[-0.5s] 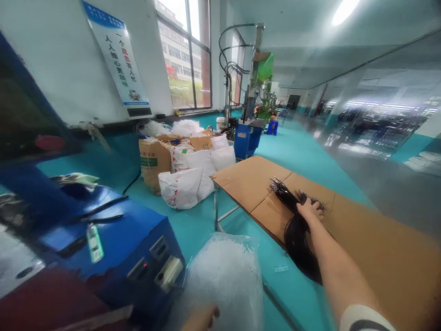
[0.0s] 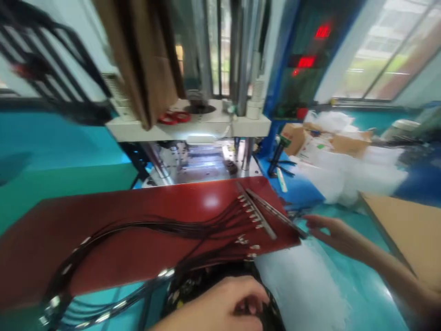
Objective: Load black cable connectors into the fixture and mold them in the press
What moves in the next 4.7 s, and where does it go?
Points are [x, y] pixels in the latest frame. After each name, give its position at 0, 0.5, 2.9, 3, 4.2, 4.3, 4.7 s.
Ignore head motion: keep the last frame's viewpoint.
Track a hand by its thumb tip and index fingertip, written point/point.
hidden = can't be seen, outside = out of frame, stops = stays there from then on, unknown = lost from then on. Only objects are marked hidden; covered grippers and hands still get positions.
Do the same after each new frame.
small bunch of black cables: [79, 257] [27, 261] [110, 193] [110, 194] [176, 180] stops
metal fixture bar: [258, 214] [247, 200] hidden hidden hidden hidden hidden
left hand: [259, 327]/[272, 310] [163, 239]/[171, 219] [183, 179]/[186, 180] [183, 180]/[187, 181] [193, 165]/[204, 159] [193, 164]/[203, 159] [198, 166]/[207, 160]
right hand: [314, 231]/[304, 221] [265, 227]/[260, 217] [215, 139]/[216, 137] [215, 139]/[216, 137] [216, 158]/[209, 156] [216, 158]/[211, 157] [219, 160]/[214, 159]

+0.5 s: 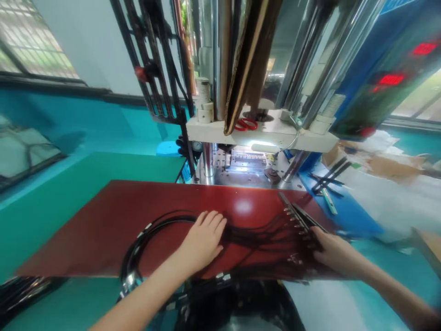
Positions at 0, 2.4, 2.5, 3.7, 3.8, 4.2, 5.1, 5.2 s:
small bunch of black cables: [141, 244] [197, 171] [197, 171] [234, 176] [233, 176] [232, 179] [238, 177] [237, 179]
left hand: [220, 241]/[227, 223] [233, 183]/[234, 185] [233, 184]/[234, 185] [238, 169]/[248, 166] [238, 169]/[247, 165] [243, 172]/[251, 167] [261, 166]/[261, 161] [261, 166]/[260, 162]
right hand: [319, 251]/[309, 238] [264, 147]/[263, 145] [264, 147]/[263, 145] [260, 166]/[253, 163] [260, 166]/[254, 164] [261, 168]/[255, 166] stops

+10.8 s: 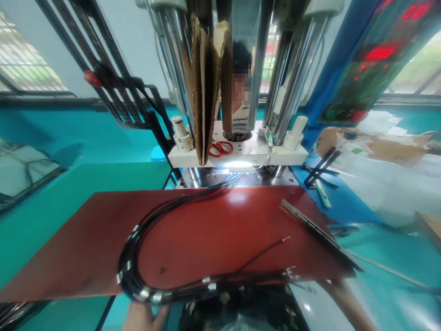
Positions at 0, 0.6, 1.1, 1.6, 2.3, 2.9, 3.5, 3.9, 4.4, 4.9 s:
small bunch of black cables: [130, 250] [131, 260] [122, 280] [126, 267] [137, 252] [128, 263] [140, 271] [143, 268] [148, 266] [157, 260]
metal fixture bar: [318, 233] [318, 233] [318, 233] [318, 233] [318, 233] [304, 225] [270, 224] [269, 225] [275, 227] [270, 230]
left hand: [166, 296]/[167, 280] [242, 284]/[248, 268] [249, 260]/[242, 274] [271, 253]/[269, 267] [276, 240]/[272, 247] [267, 238]/[259, 242] [275, 254]/[275, 260] [278, 249]/[276, 257] [274, 238]/[269, 244] [278, 246]/[277, 248]
right hand: [312, 267]/[315, 262] [333, 298]/[329, 277] [279, 283]/[266, 245] [263, 234]/[251, 218] [264, 222]/[249, 214] [318, 252]/[312, 249] [281, 230]/[270, 235] [280, 230]/[268, 234] [285, 230]/[274, 221] [280, 232]/[269, 221]

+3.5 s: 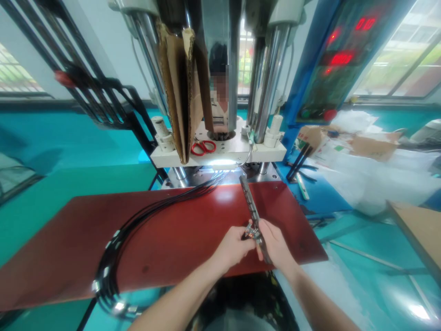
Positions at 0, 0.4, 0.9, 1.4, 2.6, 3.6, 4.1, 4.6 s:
small bunch of black cables: [109, 257] [111, 256] [112, 255] [117, 251] [109, 255] [104, 258] stops
left hand: [254, 243]/[254, 248] [257, 238]/[254, 245] [253, 228]/[248, 235] [256, 235]/[255, 237] [244, 227]/[243, 231] [240, 216]/[235, 222] [246, 225]/[237, 229] [245, 225]/[238, 231]
right hand: [259, 220]/[250, 226] [258, 220]/[248, 225] [262, 220]/[255, 213] [258, 223]/[251, 213] [257, 223]/[250, 215] [255, 223]/[249, 216] [256, 225]/[251, 218] [252, 225]/[245, 218]

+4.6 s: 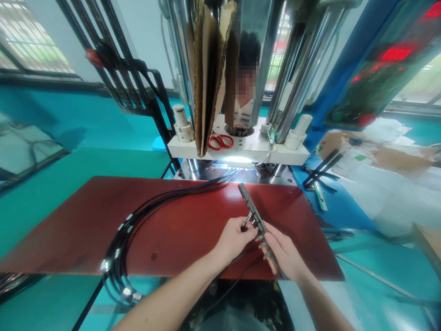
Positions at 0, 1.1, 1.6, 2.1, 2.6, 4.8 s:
small bunch of black cables: [117, 245] [113, 245] [111, 247] [109, 249] [108, 249] [155, 203]
metal fixture bar: [260, 226] [260, 228] [265, 227] [263, 231] [265, 229] [250, 224]
left hand: [258, 230]/[250, 235] [249, 215]/[248, 227] [246, 215]/[241, 228] [237, 209]/[239, 221] [236, 213]/[232, 219] [223, 186]/[221, 182]

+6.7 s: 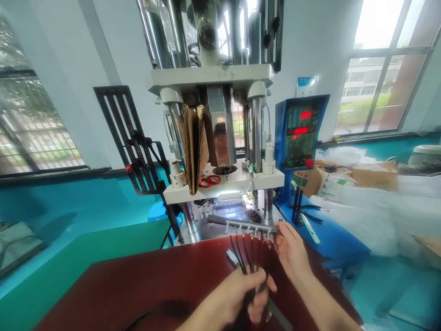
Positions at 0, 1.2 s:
metal fixture bar: [243, 225] [281, 260]
left hand: [264, 270]/[274, 287] [287, 326]/outside
right hand: [278, 224]/[277, 224] [298, 263]/[291, 262]

